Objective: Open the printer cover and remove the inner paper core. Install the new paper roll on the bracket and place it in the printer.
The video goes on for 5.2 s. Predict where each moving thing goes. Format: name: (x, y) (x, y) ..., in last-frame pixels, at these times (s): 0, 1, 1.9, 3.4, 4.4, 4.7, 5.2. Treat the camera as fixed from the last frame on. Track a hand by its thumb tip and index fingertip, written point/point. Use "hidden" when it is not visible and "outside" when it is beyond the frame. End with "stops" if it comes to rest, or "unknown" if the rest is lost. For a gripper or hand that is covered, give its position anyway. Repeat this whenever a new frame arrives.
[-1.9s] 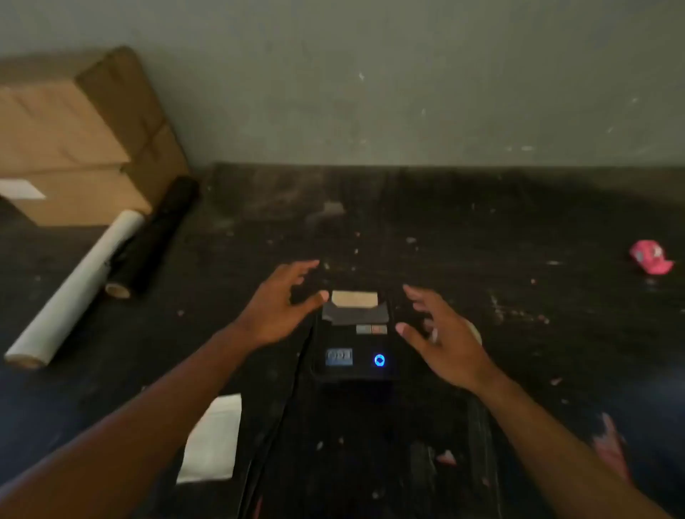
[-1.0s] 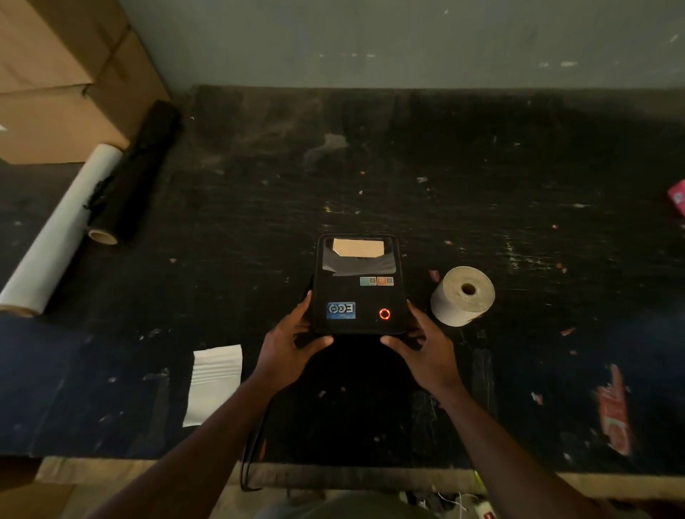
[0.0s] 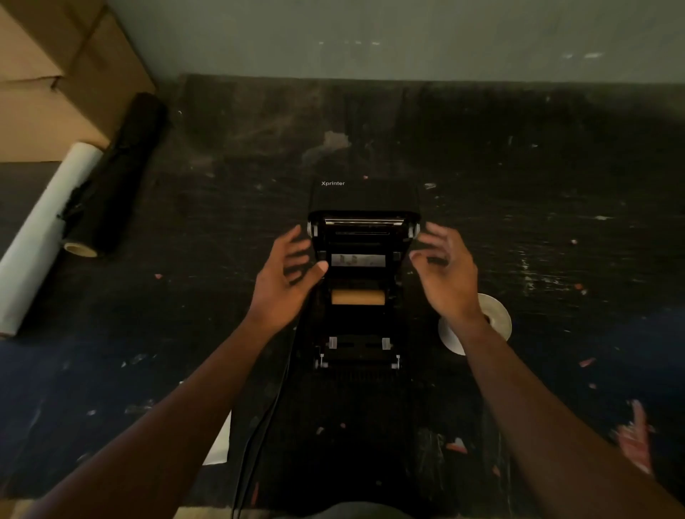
brown cardboard core: (358, 296) (384, 368) (480, 436) (514, 421) (524, 420) (533, 435) (497, 410)
white paper roll: (478, 324) (478, 324) (478, 324) (484, 343) (476, 390) (470, 383) (479, 370)
black roll spindle: hidden (435, 389) hidden hidden (557, 493) stops
black spindle end disc: hidden (345, 353) (448, 417) hidden hidden hidden hidden
small orange sticker: hidden hidden (501, 360) (490, 343) (490, 401) (502, 417) (495, 419)
left hand: (324, 266)/(301, 231) (348, 365)/(345, 350) (443, 416)/(440, 404) (484, 331)/(461, 323) (482, 389)/(456, 382) (473, 377)/(452, 370) (463, 358)/(459, 358)
right hand: (411, 255)/(426, 227) (425, 381)/(419, 360) (508, 454)/(503, 438) (517, 449)/(531, 440) (489, 403)/(499, 395) (505, 422)/(514, 423) (491, 417)/(508, 404)

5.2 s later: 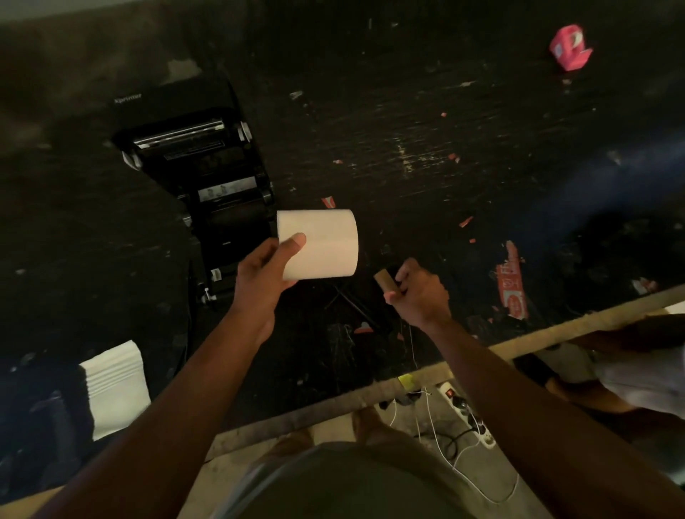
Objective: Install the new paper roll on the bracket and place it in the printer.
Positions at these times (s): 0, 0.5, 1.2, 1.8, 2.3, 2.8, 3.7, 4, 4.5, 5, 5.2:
white paper roll: (317, 244) (279, 246) (296, 257) (339, 259) (396, 261) (494, 236) (503, 295) (483, 278) (393, 264) (330, 264) (282, 263)
black roll spindle: (354, 304) (352, 313) (372, 255) (396, 271) (467, 231) (507, 209) (509, 256) (496, 236) (350, 249) (168, 284) (118, 255)
black spindle end disc: hidden hidden hidden hidden hidden hidden (417, 252) (419, 221) (353, 243) (288, 255) hidden
left hand: (301, 237)/(304, 240) (254, 243)/(250, 239) (266, 256)/(270, 246) (315, 257)/(312, 249) (381, 252)/(356, 242) (413, 250)/(419, 244) (418, 264)/(422, 243) (412, 233)/(420, 217) (340, 267)/(346, 237) (279, 282)/(283, 245) (241, 274)/(251, 252)
right hand: (386, 295)/(397, 278) (349, 294)/(336, 292) (430, 248)/(435, 233) (396, 264)/(394, 250) (432, 252)/(425, 258) (538, 233)/(528, 231) (546, 296)/(534, 294) (526, 274)/(512, 272) (428, 254)/(425, 261) (356, 249)/(366, 253) (305, 244)/(328, 242)

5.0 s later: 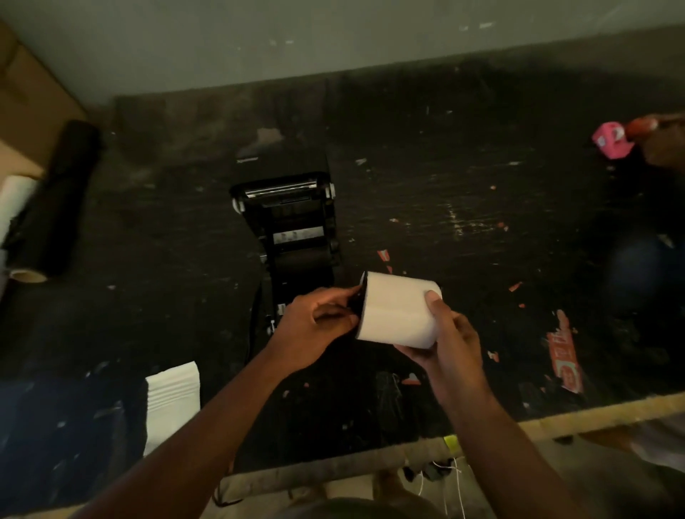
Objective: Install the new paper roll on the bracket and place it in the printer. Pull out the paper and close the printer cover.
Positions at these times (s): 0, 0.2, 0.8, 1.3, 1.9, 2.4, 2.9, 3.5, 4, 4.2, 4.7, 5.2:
white paper roll: (399, 310) (361, 304) (277, 274) (291, 253) (299, 259) (299, 261) (299, 261) (301, 267) stops
black roll spindle: (355, 304) (345, 294) (314, 262) hidden hidden hidden hidden hidden hidden hidden hidden hidden
left hand: (351, 321)/(357, 288) (325, 310)/(330, 292) (264, 301)/(255, 280) (276, 277)/(260, 260) (285, 278)/(269, 259) (282, 273)/(270, 264) (279, 278)/(272, 273) (284, 297)/(281, 292) (283, 303)/(278, 302) (284, 303)/(276, 301) (286, 305)/(275, 296) (286, 297)/(272, 297)
right hand: (427, 299)/(428, 304) (384, 289)/(398, 290) (298, 271)/(309, 259) (311, 255)/(319, 248) (319, 262)/(327, 256) (320, 261)/(324, 258) (319, 271)/(325, 267) (321, 291)/(325, 286) (325, 296)/(328, 291) (325, 293)/(329, 290) (324, 296)/(327, 291) (313, 320)/(311, 311)

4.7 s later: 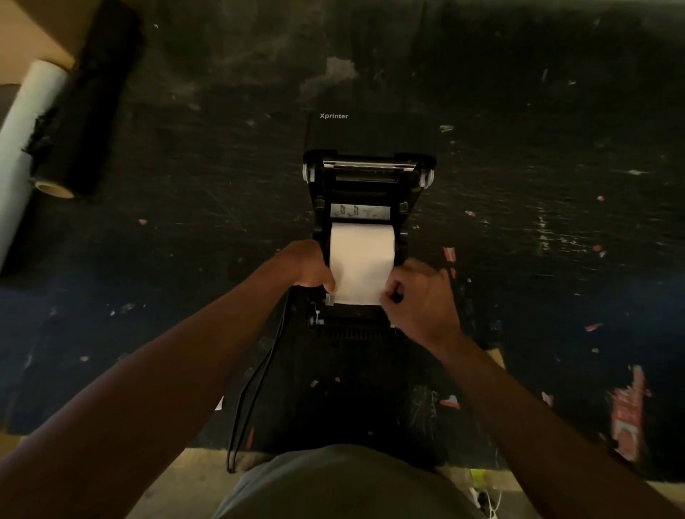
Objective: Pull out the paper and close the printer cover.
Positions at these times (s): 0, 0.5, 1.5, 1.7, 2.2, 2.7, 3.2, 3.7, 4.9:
black printer cover: (369, 153) (369, 153) (369, 153) (369, 153) (369, 153) (369, 153) (369, 153) (369, 153) (364, 247)
white paper roll: (362, 260) (363, 259) (362, 256) (362, 256) (362, 258) (362, 258) (361, 268) (362, 288) (352, 388)
left hand: (334, 294)/(321, 277) (338, 289)/(324, 287) (334, 315)/(344, 308) (338, 316)/(344, 309) (339, 325)/(346, 319) (331, 328)/(344, 322) (330, 341)/(345, 337) (327, 372)/(344, 369) (309, 267)/(300, 239)
right hand: (382, 298)/(388, 296) (363, 321)/(362, 310) (371, 314)/(358, 311) (364, 322)/(359, 308) (357, 324)/(355, 321) (366, 329)/(358, 324) (389, 345)/(376, 340) (390, 376)/(377, 370) (420, 269)/(433, 246)

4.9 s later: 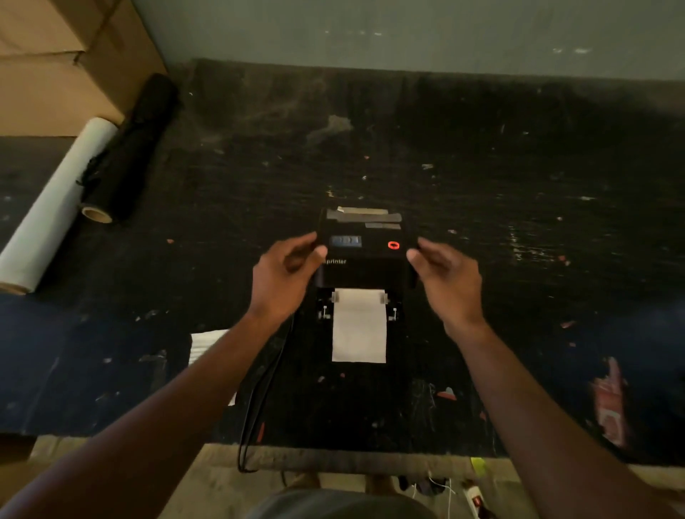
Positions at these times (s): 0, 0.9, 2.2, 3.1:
black printer cover: (365, 241) (361, 273) stops
left hand: (322, 253)/(314, 235) (321, 319)/(308, 285) stops
right hand: (410, 256)/(419, 239) (399, 320)/(410, 294) stops

